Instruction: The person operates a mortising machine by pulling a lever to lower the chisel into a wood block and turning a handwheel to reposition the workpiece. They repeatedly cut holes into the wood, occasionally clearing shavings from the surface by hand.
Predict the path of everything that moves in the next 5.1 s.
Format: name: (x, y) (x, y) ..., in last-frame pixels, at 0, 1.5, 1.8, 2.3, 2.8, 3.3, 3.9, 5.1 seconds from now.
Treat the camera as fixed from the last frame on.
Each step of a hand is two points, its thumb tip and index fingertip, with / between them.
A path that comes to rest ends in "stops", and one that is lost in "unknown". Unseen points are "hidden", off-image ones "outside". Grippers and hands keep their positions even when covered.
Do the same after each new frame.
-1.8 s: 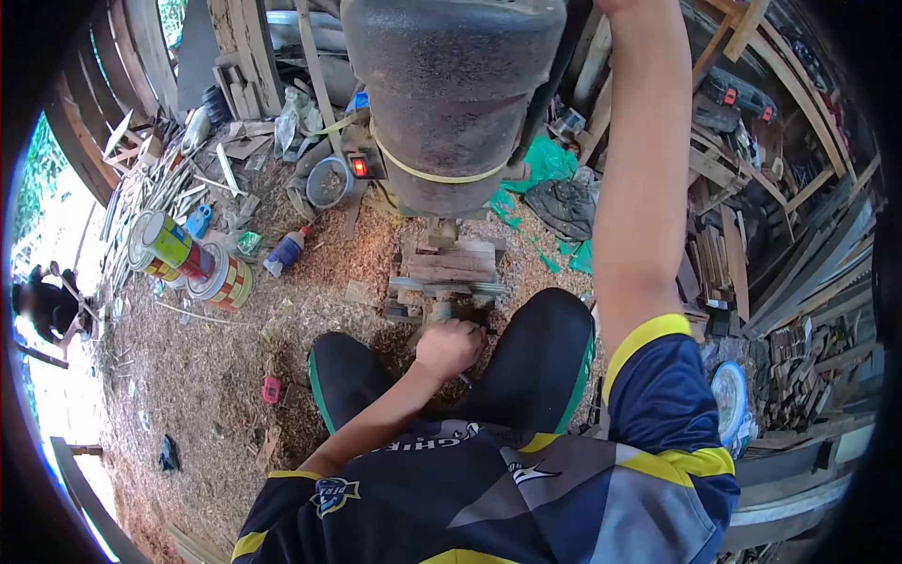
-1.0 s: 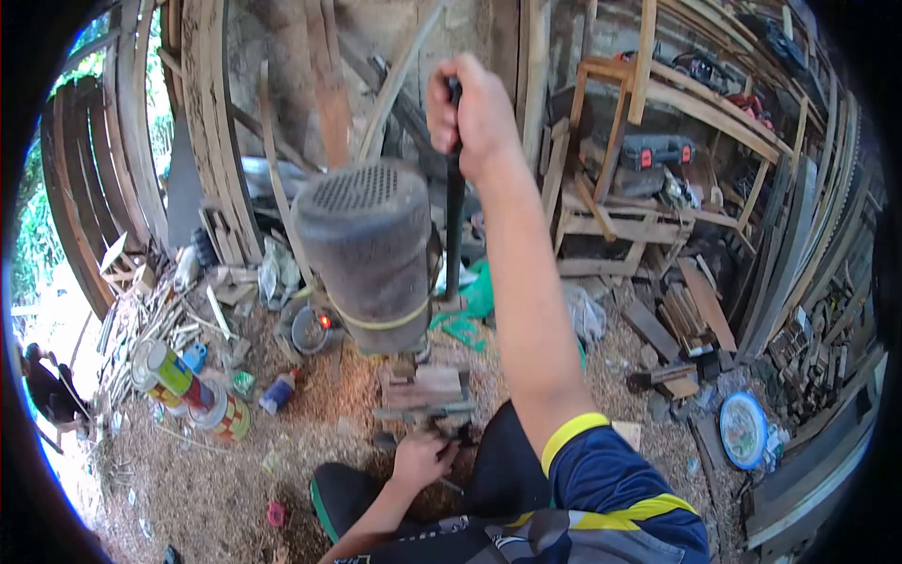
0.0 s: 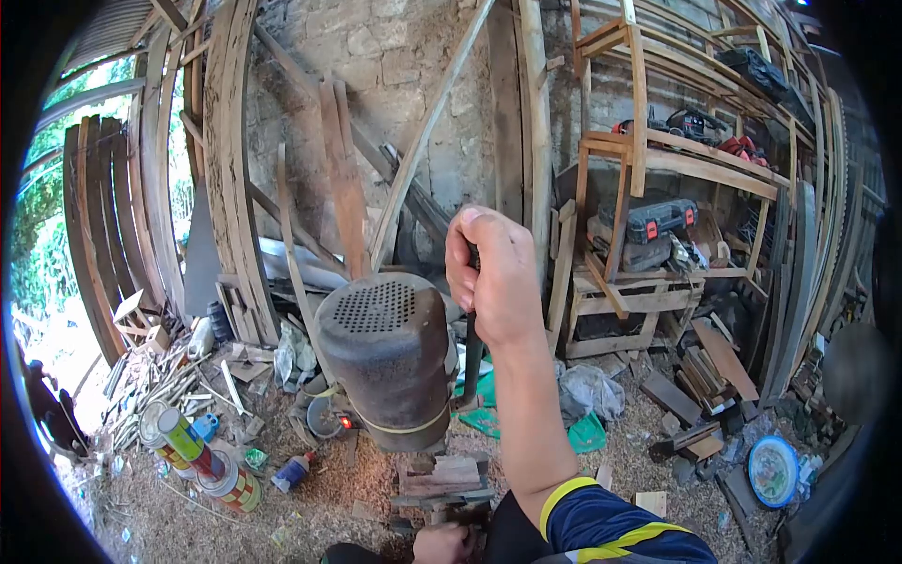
long machine lever with black grip: (474, 338) (452, 376) (452, 357) (463, 333) (455, 297) (458, 320) (462, 347) hidden
metal handwheel: (451, 533) (448, 533) (448, 533) (445, 532) (448, 531) (450, 534) (448, 532) (440, 548)
left hand: (464, 543)/(461, 536) (467, 530)/(457, 539) (468, 530)/(456, 540) (468, 527)/(456, 539) (470, 528)/(455, 537) (468, 529)/(453, 538) (464, 537)/(458, 537) (423, 550)/(420, 542)
right hand: (469, 213)/(465, 261) (484, 299)/(453, 312) (468, 274)/(449, 284) (449, 252)/(444, 272) (456, 284)/(450, 307) (459, 311)/(458, 330) (484, 536)/(497, 534) outside

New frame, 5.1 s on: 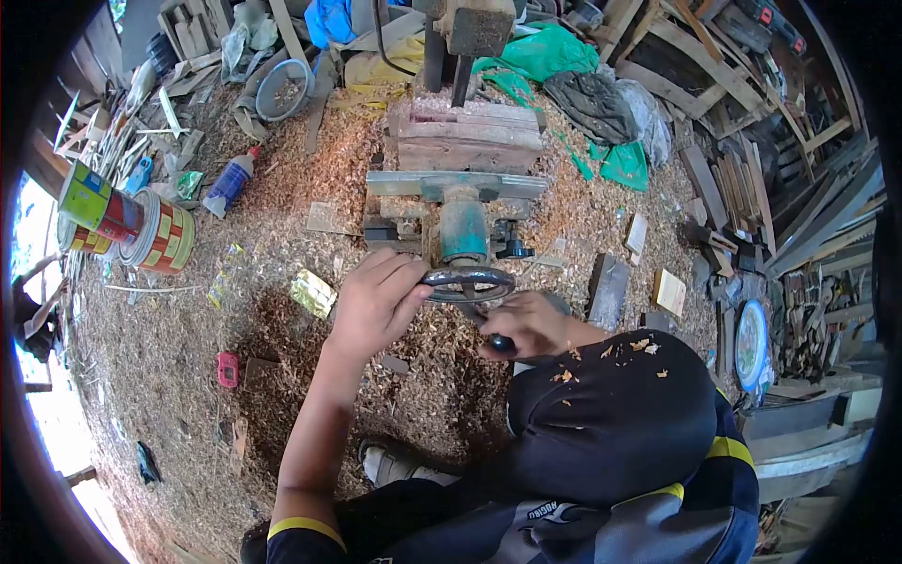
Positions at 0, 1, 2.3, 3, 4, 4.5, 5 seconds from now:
metal handwheel: (462, 283) (496, 250) hidden hidden hidden hidden (468, 277)
left hand: (429, 288)/(424, 270) (548, 307)/(547, 259) (500, 275)/(453, 296) (521, 188)/(435, 214) (481, 295)/(401, 283) unknown
right hand: (485, 344)/(488, 330) (589, 235)/(602, 221) unknown

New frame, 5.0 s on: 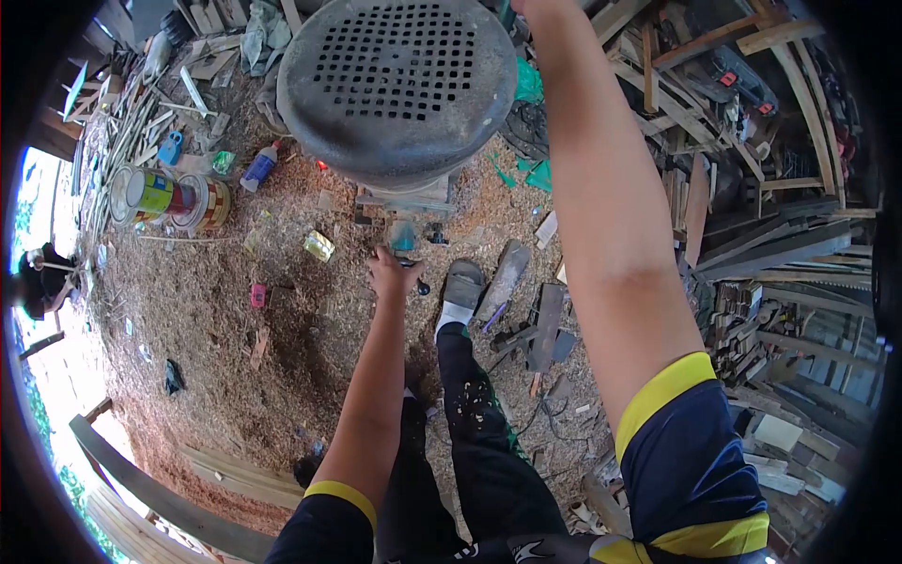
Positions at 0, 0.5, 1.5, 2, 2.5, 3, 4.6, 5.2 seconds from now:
long machine lever with black grip: (507, 14) (504, 27) (518, 26) (505, 32) hidden hidden (495, 95) (531, 90)
left hand: (425, 264)/(380, 250) (423, 264)/(382, 246) (424, 266)/(389, 247) (418, 266)/(387, 250) (420, 265)/(387, 249) (420, 265)/(386, 246) (403, 244)/(404, 249) (423, 245)/(408, 254)
right hand: outside outside outside outside outside outside (636, 37)/outside (618, 17)/(529, 42)

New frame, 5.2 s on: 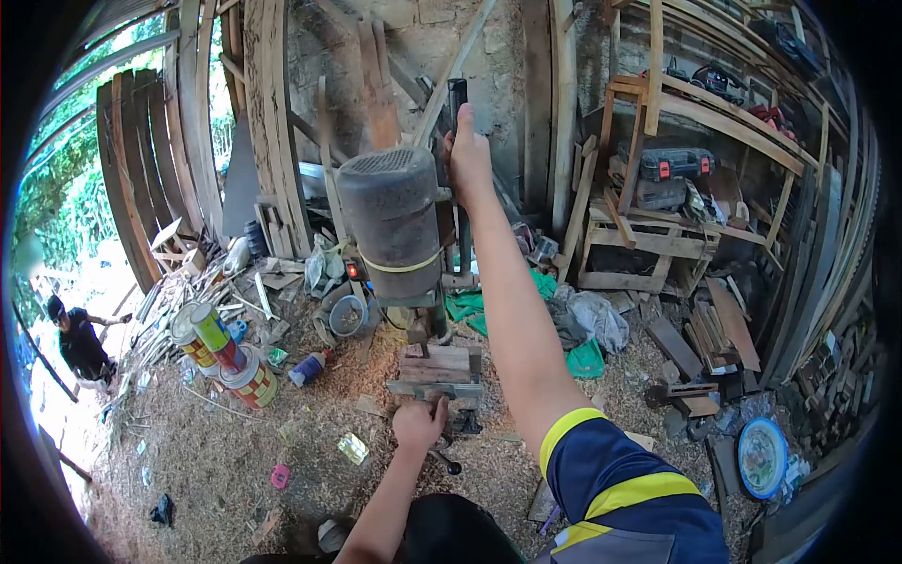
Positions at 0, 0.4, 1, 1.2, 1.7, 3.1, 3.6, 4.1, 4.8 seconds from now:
long machine lever with black grip: (461, 176) (460, 190) (458, 221) (456, 231) (448, 244) (443, 242) (455, 229) (465, 208) (457, 241)
left hand: (443, 399)/(431, 417) (431, 392)/(426, 414) (431, 391)/(427, 412) (429, 389)/(427, 412) (428, 388)/(427, 411) (428, 387)/(428, 412) (426, 391)/(428, 413) (426, 391)/(427, 413) (431, 396)/(428, 413)
right hand: (468, 106)/(450, 151) (467, 108)/(449, 150) (469, 109)/(442, 151) (470, 118)/(447, 149) (470, 127)/(452, 177) (478, 225)/(453, 243) (466, 168)/(456, 188) (469, 209)/(468, 225) (473, 366)/(473, 365)

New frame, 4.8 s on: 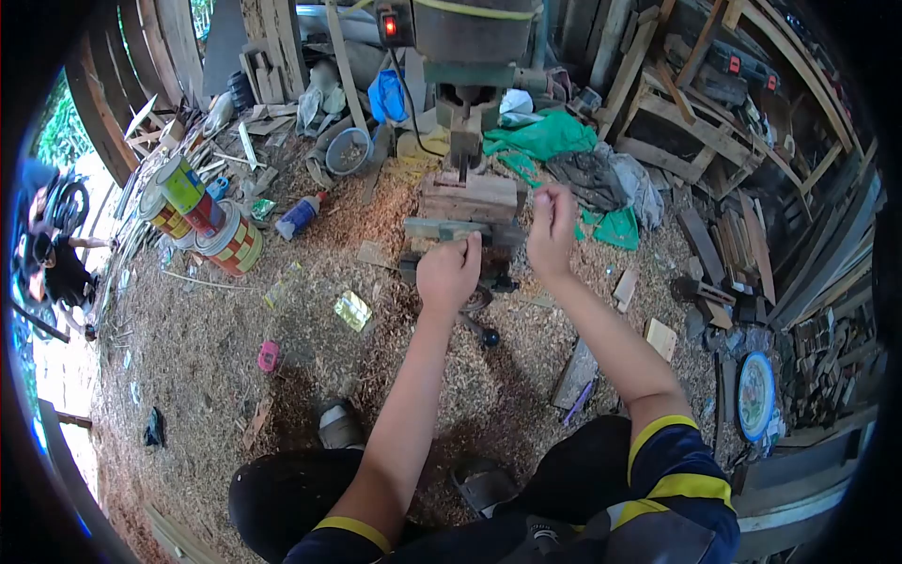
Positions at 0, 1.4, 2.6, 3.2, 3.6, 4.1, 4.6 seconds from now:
short lever with black ball knob: (488, 336) (480, 331) stops
right hand: (542, 197)/(539, 196) (496, 300)/(479, 302) (475, 306)/(466, 307) (475, 315)/(468, 322) (486, 319)/(489, 327) (472, 316)/(472, 322) (472, 324)/(466, 328)

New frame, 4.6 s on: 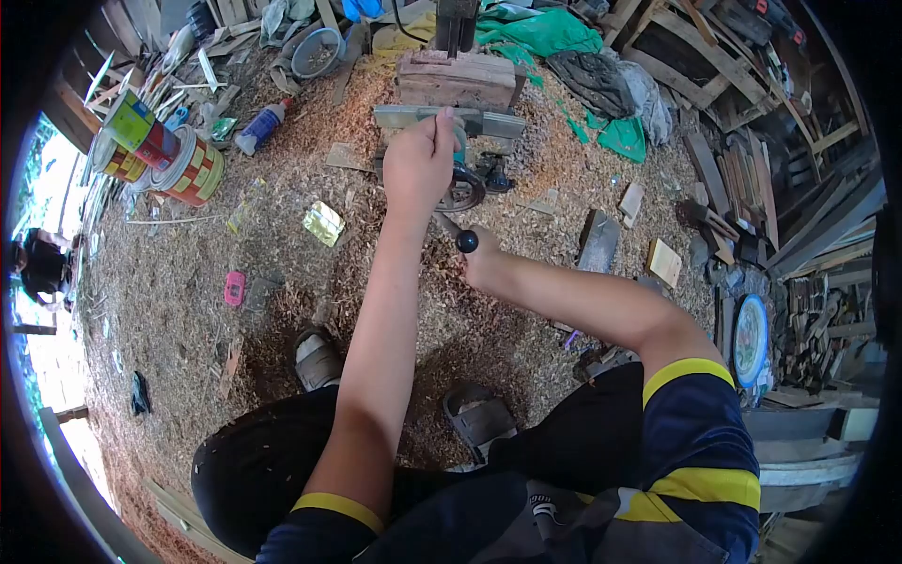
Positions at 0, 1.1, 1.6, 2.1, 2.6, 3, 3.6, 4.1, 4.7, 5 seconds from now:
metal handwheel: (455, 189) (451, 188) (451, 187) (451, 189) (450, 188) (459, 180) (461, 126) hidden hidden hidden
left hand: (449, 114)/(450, 148) (439, 113)/(450, 142) (441, 114)/(450, 142) (427, 112)/(443, 137) (422, 110)/(439, 134) (447, 87)/(453, 118) (468, 101)/(457, 123) (515, 78)/(499, 93) (504, 93)/(485, 109) (495, 110)/(477, 128)
right hand: (461, 231)/(454, 236) (447, 220)/(439, 228) (452, 220)/(451, 229) (486, 218)/(486, 218) (526, 184)/(525, 191) (636, 49)/(639, 48) outside unknown

